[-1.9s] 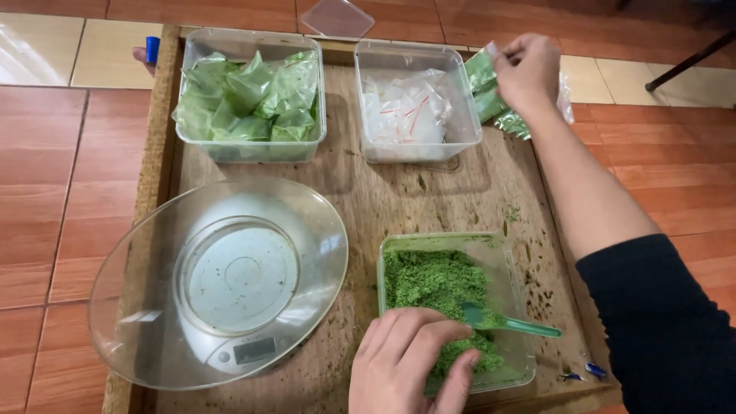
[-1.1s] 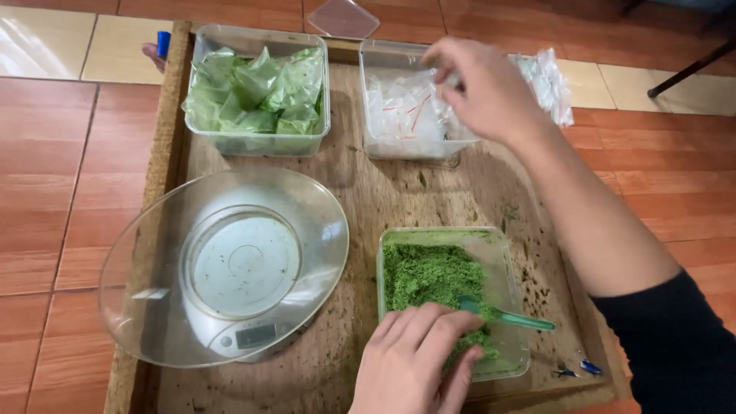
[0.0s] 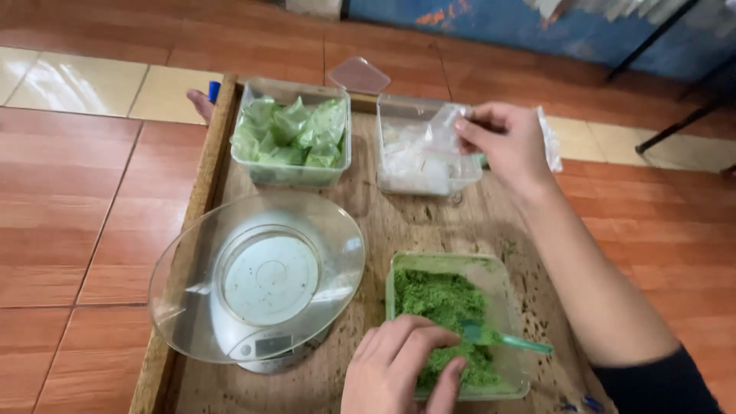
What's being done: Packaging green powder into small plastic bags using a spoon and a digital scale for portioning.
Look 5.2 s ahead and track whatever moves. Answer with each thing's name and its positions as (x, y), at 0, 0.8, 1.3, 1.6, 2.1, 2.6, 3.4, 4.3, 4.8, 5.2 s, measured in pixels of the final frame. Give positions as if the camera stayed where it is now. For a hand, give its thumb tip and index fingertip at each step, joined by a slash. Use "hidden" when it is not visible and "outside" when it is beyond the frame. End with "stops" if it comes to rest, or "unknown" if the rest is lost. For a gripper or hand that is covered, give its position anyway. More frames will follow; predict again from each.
small clear zip bag with red seal: (444, 131) (462, 315) (419, 317) (419, 318) (418, 321) (422, 320) (435, 314) (447, 319) stops
left hand: (463, 356)/(455, 341) (435, 346)/(442, 343) (447, 352)/(431, 347) (451, 348)/(434, 354) (450, 351)/(430, 356) (450, 350)/(435, 353) (467, 354)/(453, 342) (476, 363)/(457, 345) stops
right hand: (457, 129)/(454, 123) (474, 313)/(480, 296) (447, 351)/(446, 335) (448, 346)/(440, 336) (449, 347)/(442, 337) (451, 352)/(442, 335) (465, 339)/(456, 324) (466, 341)/(462, 330) (472, 341)/(465, 324) (470, 343)/(468, 327)

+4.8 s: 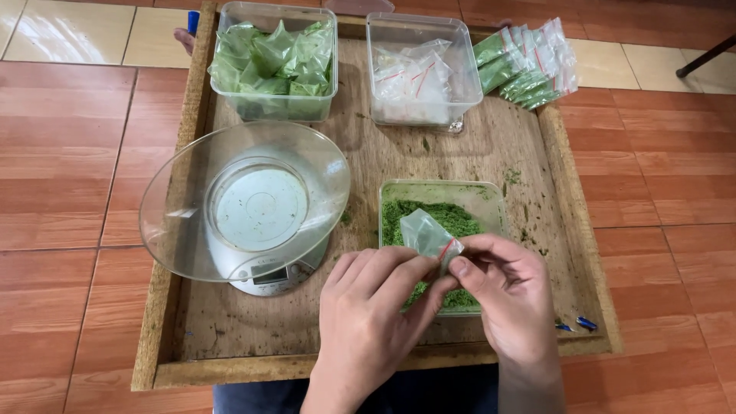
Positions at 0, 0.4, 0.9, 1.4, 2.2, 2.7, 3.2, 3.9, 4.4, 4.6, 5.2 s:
small clear zip bag with red seal: (430, 237) (431, 238) (429, 238) (419, 235) (420, 245) (454, 286) (460, 270) (452, 282) (452, 265) (441, 263) (455, 276)
left hand: (451, 272)/(434, 262) (454, 274)/(435, 265) (441, 265)/(429, 261) (428, 271)/(414, 288) (427, 276)/(410, 297) (423, 270)/(420, 285) (444, 283)/(423, 296) (415, 262)/(406, 283) (414, 257)/(408, 268) (460, 284)/(427, 229) (425, 272)/(424, 271)
right hand: (455, 262)/(450, 247) (454, 265)/(454, 250) (449, 262)/(447, 251) (440, 264)/(438, 264) (440, 262)/(442, 241) (467, 276)/(466, 272) (481, 267)/(484, 256) (467, 270)/(468, 259) (474, 260)/(484, 230) (464, 260)/(481, 216) (484, 265)/(503, 226)

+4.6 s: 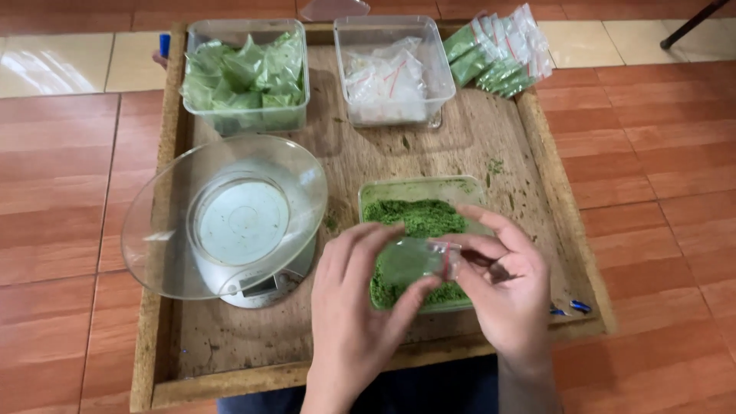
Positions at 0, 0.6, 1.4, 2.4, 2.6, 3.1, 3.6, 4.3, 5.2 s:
small clear zip bag with red seal: (419, 261) (433, 272) (438, 278) (443, 256) (449, 250) (444, 312) (436, 333) (388, 264) (389, 260)
green plastic spoon: (485, 261) (485, 261) (485, 261) (485, 261) (485, 261) (485, 261) (485, 261) (480, 253) (449, 214)
left hand: (436, 280)/(400, 229) (402, 271)/(401, 270) (450, 285)/(437, 252) (412, 274)/(390, 228) (406, 266)/(393, 228) (458, 327)/(463, 294) (468, 366)/(473, 315) (411, 277)/(399, 243) (413, 277)/(397, 236)
right hand: (443, 256)/(457, 210) (462, 259)/(479, 219) (452, 270)/(454, 238) (482, 272)/(479, 260) (492, 270)/(485, 260) (471, 332)/(466, 330) (475, 348)/(470, 351) (493, 254)/(495, 248) (446, 217)/(443, 202)

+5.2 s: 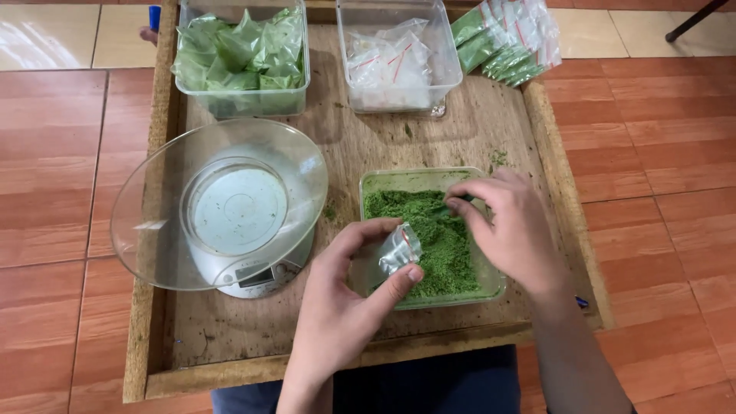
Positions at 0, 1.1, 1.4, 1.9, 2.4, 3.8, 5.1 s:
small clear zip bag with red seal: (393, 252) (387, 256) (391, 258) (394, 255) (392, 242) (387, 242) (431, 256)
green plastic spoon: (455, 205) (447, 226) (446, 221) (457, 226) (468, 219) (431, 248) (497, 231)
left hand: (418, 270)/(401, 227) (418, 265)/(400, 228) (420, 267)/(403, 227) (425, 266)/(405, 229) (422, 244)/(391, 213) (417, 250)/(392, 213) (467, 270)/(433, 230)
right hand: (449, 207)/(447, 192) (450, 223)/(447, 210) (451, 216)/(447, 203) (463, 221)/(459, 207) (479, 213)/(470, 203) (438, 243)/(436, 236) (504, 223)/(495, 215)

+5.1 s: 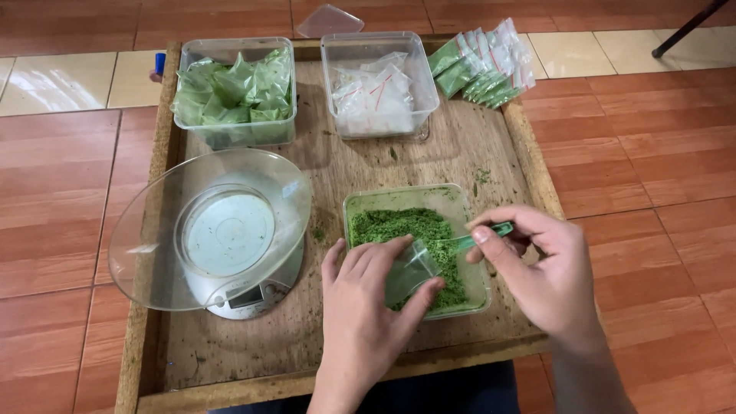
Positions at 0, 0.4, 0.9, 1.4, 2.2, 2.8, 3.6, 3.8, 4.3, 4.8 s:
small clear zip bag with red seal: (409, 269) (413, 273) (409, 265) (417, 267) (427, 239) (408, 267) (388, 270) (384, 286) (400, 251) (417, 255)
green plastic spoon: (466, 241) (471, 253) (481, 251) (478, 252) stops
left hand: (443, 282)/(411, 244) (445, 285)/(417, 248) (434, 277)/(412, 242) (439, 285)/(418, 243) (427, 266)/(399, 241) (440, 295)/(414, 246) (381, 290)/(378, 236) (373, 312)/(385, 246) (418, 286)/(397, 287) (410, 284)/(399, 282)
right hand: (475, 235)/(467, 227) (480, 256)/(478, 245) (500, 245)/(490, 239) (444, 253)/(439, 234) (444, 227)/(443, 217) (423, 262)/(422, 223) (426, 275)/(405, 257) (420, 284)/(410, 270) (450, 257)/(457, 248) (441, 260)/(439, 256)

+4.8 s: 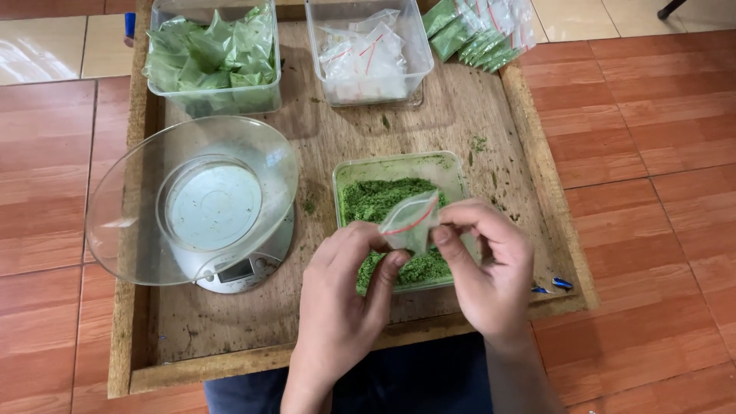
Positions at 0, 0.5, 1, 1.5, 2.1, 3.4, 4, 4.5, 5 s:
small clear zip bag with red seal: (411, 224) (419, 283) (362, 262) (353, 247) (361, 257) (384, 243) (403, 239) (415, 247) (405, 237)
green plastic spoon: (469, 223) (469, 223) (461, 224) (451, 226) (451, 234) (463, 226) (485, 201) (456, 210) (506, 195)
left hand: (402, 254)/(392, 253) (398, 350)/(415, 239) (370, 301)/(393, 238) (323, 267)/(397, 222) (320, 266)/(404, 241) (403, 258)/(394, 222) (427, 251)/(400, 207) (438, 254)/(411, 213) (426, 249)/(399, 205)
right hand: (435, 229)/(433, 226) (430, 281)/(416, 279) (501, 222)/(490, 210) (465, 221)/(459, 214) (454, 229)/(448, 227) (475, 219)/(466, 216) (503, 186)/(497, 186) (463, 199)/(453, 193) (535, 171)/(523, 181)

